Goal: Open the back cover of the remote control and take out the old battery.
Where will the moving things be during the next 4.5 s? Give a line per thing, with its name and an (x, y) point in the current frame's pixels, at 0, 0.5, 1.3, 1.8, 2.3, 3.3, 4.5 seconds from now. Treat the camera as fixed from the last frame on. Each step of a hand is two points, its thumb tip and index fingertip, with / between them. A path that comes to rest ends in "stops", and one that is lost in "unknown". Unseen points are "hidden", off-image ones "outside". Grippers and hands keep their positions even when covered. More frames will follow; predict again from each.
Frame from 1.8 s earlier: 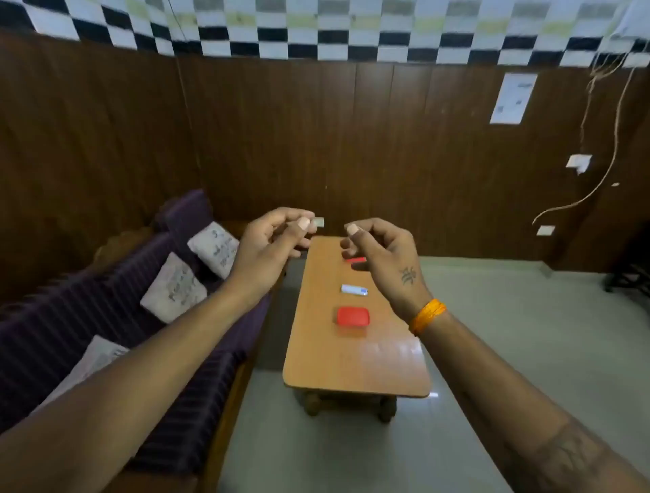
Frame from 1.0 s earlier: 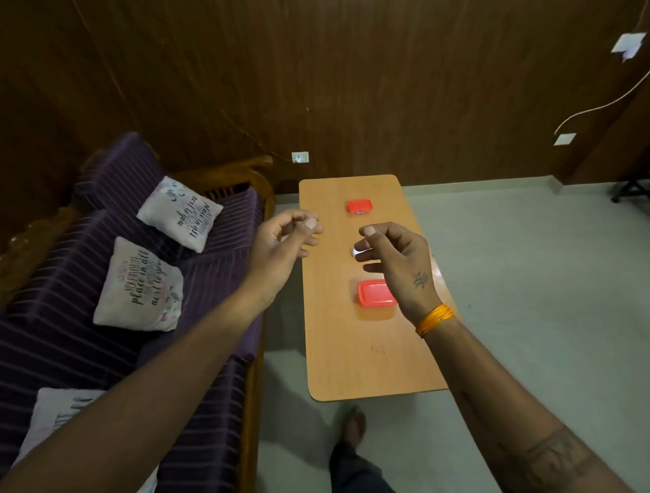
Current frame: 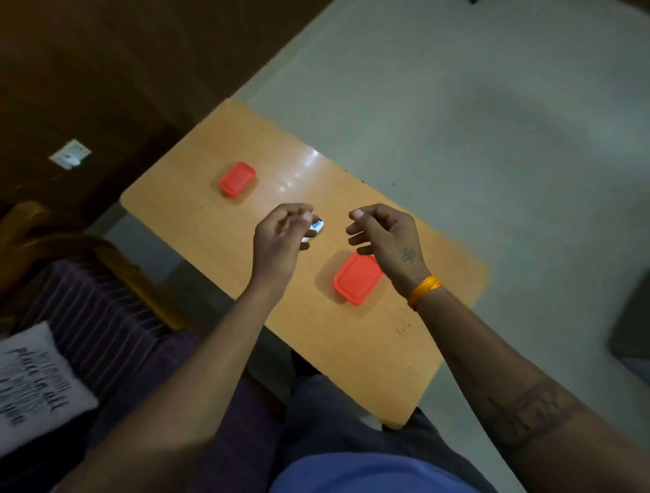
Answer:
white remote control: (314, 230) (314, 230) (314, 230) (314, 230) (314, 230) (279, 235) (283, 235)
white battery cover: hidden hidden (295, 242) (295, 242) (295, 242) (275, 250) (272, 251)
left hand: (306, 216)/(312, 211) (301, 205)/(306, 201) (274, 199)/(278, 199) (280, 218)/(284, 216) (268, 236)/(272, 234) stops
right hand: (359, 213)/(352, 222) (348, 210)/(341, 215) (308, 212)/(306, 210) (310, 232)/(311, 228) (294, 242)/(304, 243) (254, 255)/(270, 251) (263, 242)/(262, 250)

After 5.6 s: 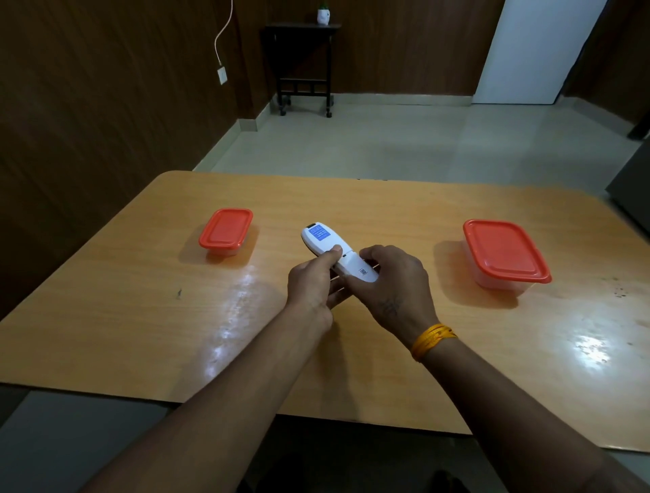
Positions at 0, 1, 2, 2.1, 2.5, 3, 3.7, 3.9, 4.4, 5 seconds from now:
white remote control: (339, 253) (334, 266) (347, 270) (347, 274) (350, 278) (341, 274) (346, 271) (347, 275) (340, 275) (356, 266)
white battery cover: (361, 268) (397, 274) hidden hidden hidden hidden hidden hidden (410, 287) (410, 287)
red battery: hidden (346, 289) (346, 289) (346, 289) (346, 289) (346, 289) (346, 289) (346, 289) (329, 297) (340, 278)
left hand: (342, 252)/(338, 255) (335, 258)/(335, 260) (343, 270)/(345, 262) (344, 274)/(346, 268) (348, 280)/(348, 272) (341, 275)/(343, 269) (345, 272)/(341, 262) (340, 282)/(347, 269) (328, 281)/(335, 276) (345, 272)/(341, 271)
right hand: (343, 266)/(359, 258) (386, 276)/(404, 268) (356, 287)/(353, 279) (354, 291)/(349, 284) (351, 292)/(354, 289) (351, 293)/(345, 290) (368, 270)/(359, 276) (352, 262)/(353, 284) (340, 266)/(346, 284) (356, 258)/(359, 278)

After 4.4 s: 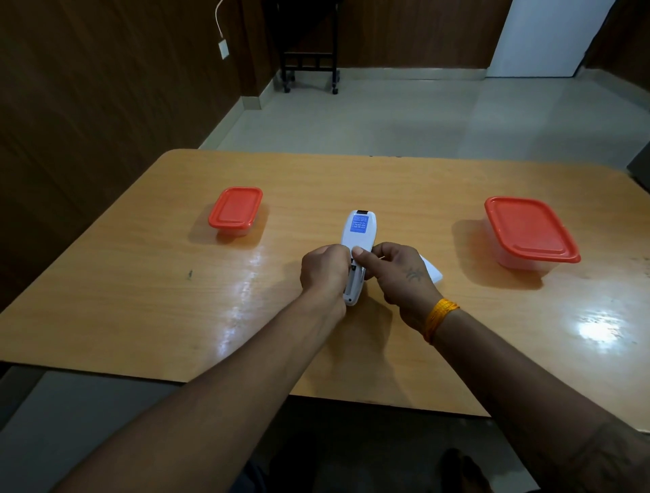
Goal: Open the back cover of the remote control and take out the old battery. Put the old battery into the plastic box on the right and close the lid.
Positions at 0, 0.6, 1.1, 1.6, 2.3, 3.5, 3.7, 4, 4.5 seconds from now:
white remote control: (356, 255) (373, 246) (363, 255) (349, 270) stops
red battery: (350, 276) (361, 257) (336, 242) (374, 252) (423, 265) (475, 308) stops
left hand: (344, 261)/(352, 256) (363, 252)/(358, 251) (341, 248)/(342, 247) (331, 274)/(336, 274) (411, 278)/(415, 264) (470, 307)/(454, 282) (482, 279)/(467, 260) (505, 249)/(482, 235) (501, 245)/(495, 223)
right hand: (357, 245)/(363, 264) (374, 237)/(377, 258) (366, 240)/(375, 267) (353, 260)/(365, 261) (431, 272)/(433, 262) (485, 287)/(481, 295) (503, 270)/(501, 274) (550, 259)/(554, 243) (561, 261)/(556, 249)

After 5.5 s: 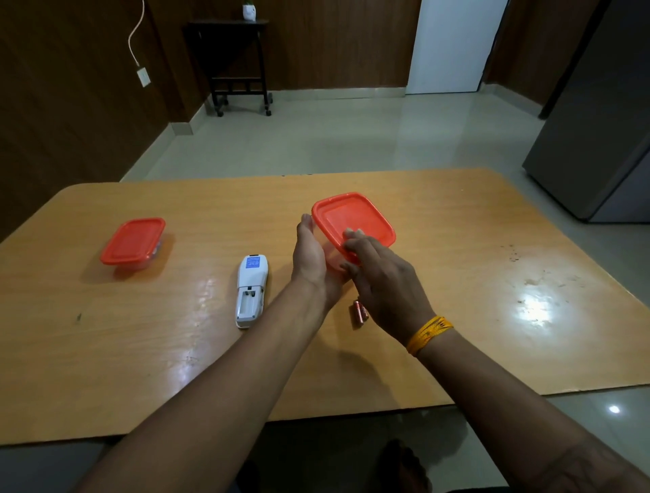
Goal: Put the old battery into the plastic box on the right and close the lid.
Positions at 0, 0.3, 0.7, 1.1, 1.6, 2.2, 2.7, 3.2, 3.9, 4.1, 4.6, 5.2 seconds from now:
red battery: (365, 311) (365, 311) (365, 311) (365, 311) (365, 311) (365, 311) (365, 311) (365, 311) (365, 311) (360, 306) (359, 312) (392, 256)
red battery: (359, 314) (359, 314) (359, 314) (359, 314) (359, 314) (359, 314) (359, 314) (359, 314) (359, 314) (357, 314) (352, 313) (385, 256)
large clear plastic box: (345, 242) (344, 250) (345, 243) (348, 241) (336, 244) (343, 247) (386, 242) (397, 246) (393, 251) stops
large red lid: (353, 222) (353, 224) (350, 218) (359, 214) (350, 208) (428, 199) (458, 270) (452, 281) stops
left hand: (311, 214)/(348, 232) (312, 220)/(337, 232) (352, 212)/(331, 214) (347, 227)/(329, 218) (320, 237)/(314, 237) (313, 247)/(315, 240) (374, 239)/(353, 238) (381, 256)/(370, 255) (355, 307)/(353, 290) (341, 316)/(348, 304) (342, 308)/(351, 306) (378, 253)/(371, 254)
right hand: (350, 263)/(351, 244) (359, 244)/(361, 234) (372, 231)/(373, 230) (386, 215)/(384, 216) (377, 223)/(380, 215) (446, 211)/(454, 204) (495, 268)/(484, 270) (472, 265)/(475, 266) (369, 302)/(362, 291) (357, 302)/(356, 293) (362, 310)/(366, 316) (395, 253)/(401, 255)

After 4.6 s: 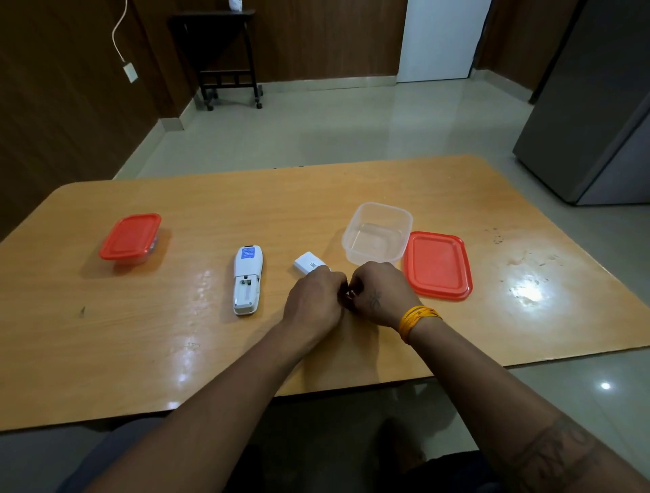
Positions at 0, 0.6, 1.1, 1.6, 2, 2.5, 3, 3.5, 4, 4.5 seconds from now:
red battery: (350, 296) (381, 242) (382, 246) (384, 250) (384, 250) (384, 250) hidden hidden hidden hidden
red battery: (343, 297) (374, 242) (371, 249) (369, 255) (369, 255) (369, 255) hidden hidden hidden hidden
large red lid: (438, 264) (438, 264) (438, 264) (441, 256) (447, 256) (465, 231) (407, 206) (375, 222) (377, 231) (377, 224)
left hand: (334, 293)/(343, 291) (367, 240)/(361, 241) (388, 243)/(384, 250) (437, 287)/(425, 269) (450, 284)/(436, 268) (465, 267)/(450, 231) (392, 227)/(363, 185) (346, 219)/(343, 225) (353, 229)/(347, 235) (344, 211)/(337, 220)
right hand: (353, 294)/(357, 299) (383, 240)/(389, 241) (435, 248)/(441, 247) (454, 271)/(479, 256) (473, 271)/(479, 272) (469, 236)/(472, 247) (419, 209)/(435, 205) (394, 215)/(404, 210) (398, 230)/(403, 233) (402, 227)/(401, 230)

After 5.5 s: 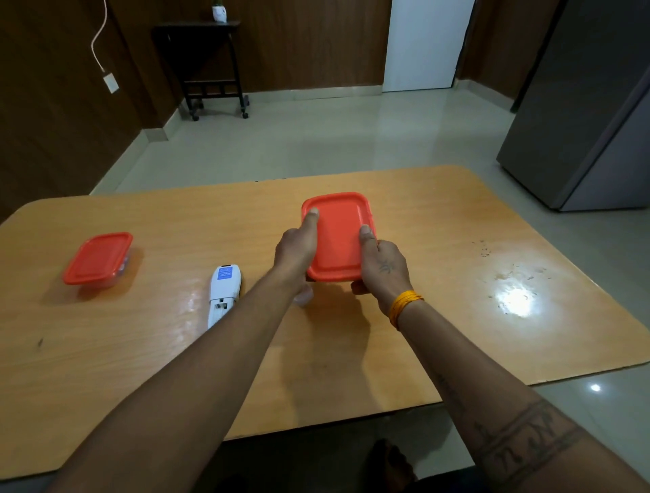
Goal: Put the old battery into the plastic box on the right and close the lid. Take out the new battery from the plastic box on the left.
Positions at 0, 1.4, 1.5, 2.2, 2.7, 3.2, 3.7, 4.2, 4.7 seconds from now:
large clear plastic box: (337, 249) (393, 254) (403, 245) (457, 175) (463, 172) (461, 173) (461, 173) (461, 173) hidden
large red lid: (338, 236) (392, 240) (401, 232) (456, 166) (462, 161) (463, 161) (463, 161) (463, 161) hidden
left hand: (312, 206)/(317, 236) (367, 259)/(353, 240) (377, 253)/(363, 236) (444, 179)/(438, 173) (453, 171)/(446, 169) (448, 159)/(445, 156) (365, 177)/(372, 175) (149, 263)/(155, 258) (67, 288)/(52, 278)
right hand: (368, 222)/(356, 260) (419, 231)/(418, 236) (428, 235)/(423, 230) (481, 173)/(481, 167) (487, 169)/(485, 164) (496, 161)/(492, 157) (402, 176)/(393, 181) (202, 259)/(192, 264) (119, 288)/(111, 258)

